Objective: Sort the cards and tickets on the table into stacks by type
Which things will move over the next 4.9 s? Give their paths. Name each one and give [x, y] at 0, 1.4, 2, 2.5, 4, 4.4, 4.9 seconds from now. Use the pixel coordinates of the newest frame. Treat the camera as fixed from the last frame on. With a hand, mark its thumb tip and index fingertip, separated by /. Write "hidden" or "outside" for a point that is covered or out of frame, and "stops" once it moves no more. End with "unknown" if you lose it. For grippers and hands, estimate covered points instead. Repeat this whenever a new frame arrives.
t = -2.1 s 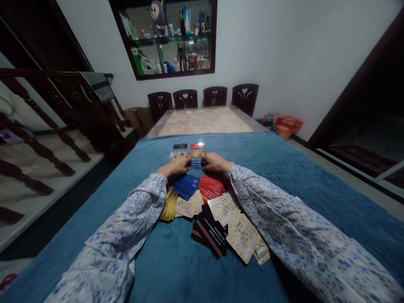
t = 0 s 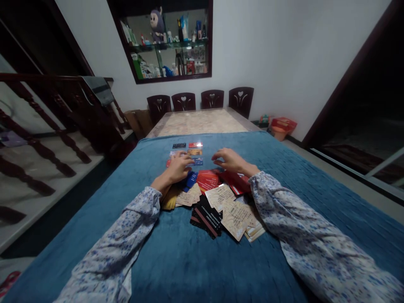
red card with gold emblem: hidden [223, 174] [221, 171] [220, 169] [216, 165] [216, 165] [217, 161]
left hand: [189, 169]/[196, 165] [218, 178]/[219, 177] [215, 177]/[214, 179] [208, 170]/[215, 171] [204, 164]/[210, 162] [204, 163]/[210, 161] [206, 167]/[212, 155]
right hand: [214, 162]/[211, 162] [225, 179]/[225, 175] [225, 175]/[223, 174] [228, 167]/[223, 169] [227, 169]/[221, 160] [223, 170]/[219, 159] [223, 167]/[220, 155]

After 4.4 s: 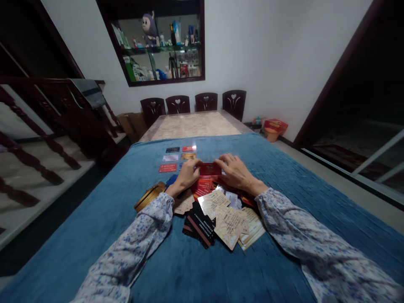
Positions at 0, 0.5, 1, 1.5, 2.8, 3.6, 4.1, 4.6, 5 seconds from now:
red card with gold emblem: [210, 169] [210, 165] [203, 160] [193, 152] [189, 146] stops
left hand: [198, 168]/[203, 166] [199, 172]/[205, 160] [194, 169]/[199, 156] [187, 160]/[190, 152] [184, 152]/[185, 151] [183, 153]/[185, 152] [184, 153]/[186, 151] [185, 152]/[189, 148] [193, 158]/[199, 152]
right hand: [217, 174]/[213, 163] [216, 172]/[213, 160] [212, 167]/[207, 157] [203, 159]/[201, 155] [196, 151]/[195, 149] [196, 151]/[195, 151] [195, 150]/[194, 148] [199, 149]/[196, 148] [207, 153]/[204, 153]

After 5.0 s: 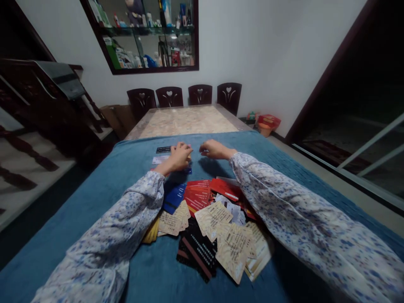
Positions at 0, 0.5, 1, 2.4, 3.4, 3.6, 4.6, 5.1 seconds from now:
red card with gold emblem: [219, 184] [219, 184] [219, 184] [231, 183] [230, 175] [229, 174] [226, 169] [224, 163]
left hand: [187, 160]/[194, 153] [215, 184]/[219, 180] [221, 186]/[221, 186] [217, 182]/[215, 190] [212, 170]/[218, 172] [211, 169]/[217, 171] [210, 169]/[216, 164] [207, 165]/[213, 159]
right hand: [203, 154]/[199, 154] [220, 164]/[216, 165] [226, 172]/[223, 173] [232, 184]/[229, 182] [235, 169]/[227, 172] [236, 168]/[227, 170] [234, 171]/[227, 162] [233, 169]/[228, 156]

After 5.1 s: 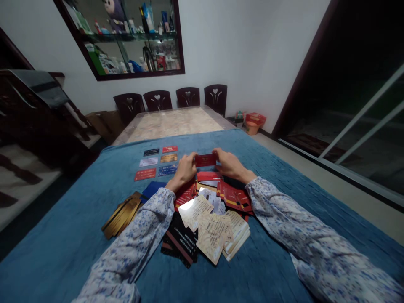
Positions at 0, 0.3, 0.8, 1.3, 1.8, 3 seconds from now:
red card with gold emblem: [205, 160] [205, 160] [205, 159] [205, 159] [205, 159] [177, 151]
left hand: [193, 164]/[199, 158] [193, 164]/[199, 157] [194, 165]/[197, 153] [194, 168]/[197, 156] [194, 168]/[197, 161] [175, 159]/[170, 153]
right hand: [218, 166]/[212, 154] [217, 166]/[211, 154] [217, 165]/[211, 155] [216, 166]/[211, 154] [215, 166]/[211, 156] [185, 156]/[184, 151]

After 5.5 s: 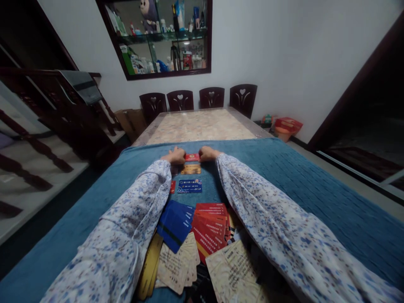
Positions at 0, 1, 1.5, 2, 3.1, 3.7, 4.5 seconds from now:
blue card with white lettering: [174, 229] [174, 229] [174, 229] [174, 229] [174, 229] [179, 233] [183, 232]
left hand: [185, 164]/[185, 160] [181, 162]/[185, 159] [178, 168]/[183, 164] [176, 178]/[184, 169] [167, 217]/[176, 207] [176, 232]/[181, 223] [179, 233]/[184, 219]
right hand: [200, 162]/[199, 159] [201, 157]/[199, 153] [203, 157]/[201, 158] [204, 166]/[201, 168] [188, 208]/[182, 206] [191, 222]/[184, 220] [192, 232]/[188, 217]

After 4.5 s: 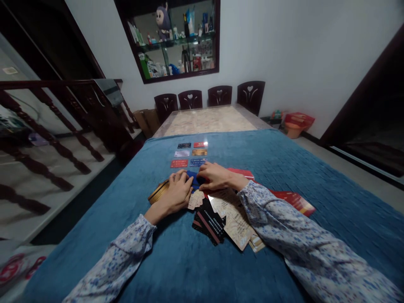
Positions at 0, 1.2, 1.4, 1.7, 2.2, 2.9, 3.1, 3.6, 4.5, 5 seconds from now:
blue card with white lettering: [194, 180] [192, 180] [191, 180] [192, 179] [192, 177] [191, 174] [192, 175] [192, 174] [191, 172] [192, 170]
left hand: [191, 187]/[194, 182] [184, 190]/[190, 186] [186, 190]/[190, 188] [186, 187]/[189, 188] [182, 180]/[187, 179] [179, 178]/[186, 171] [179, 179]/[186, 172] [180, 181]/[186, 169] [181, 181]/[185, 166] [182, 178]/[186, 164]
right hand: [199, 189]/[197, 181] [205, 190]/[198, 183] [206, 189]/[199, 184] [205, 186]/[200, 185] [204, 176]/[207, 182] [203, 171]/[197, 168] [203, 172]/[198, 168] [204, 176]/[198, 169] [204, 176]/[198, 165] [203, 175]/[199, 166]

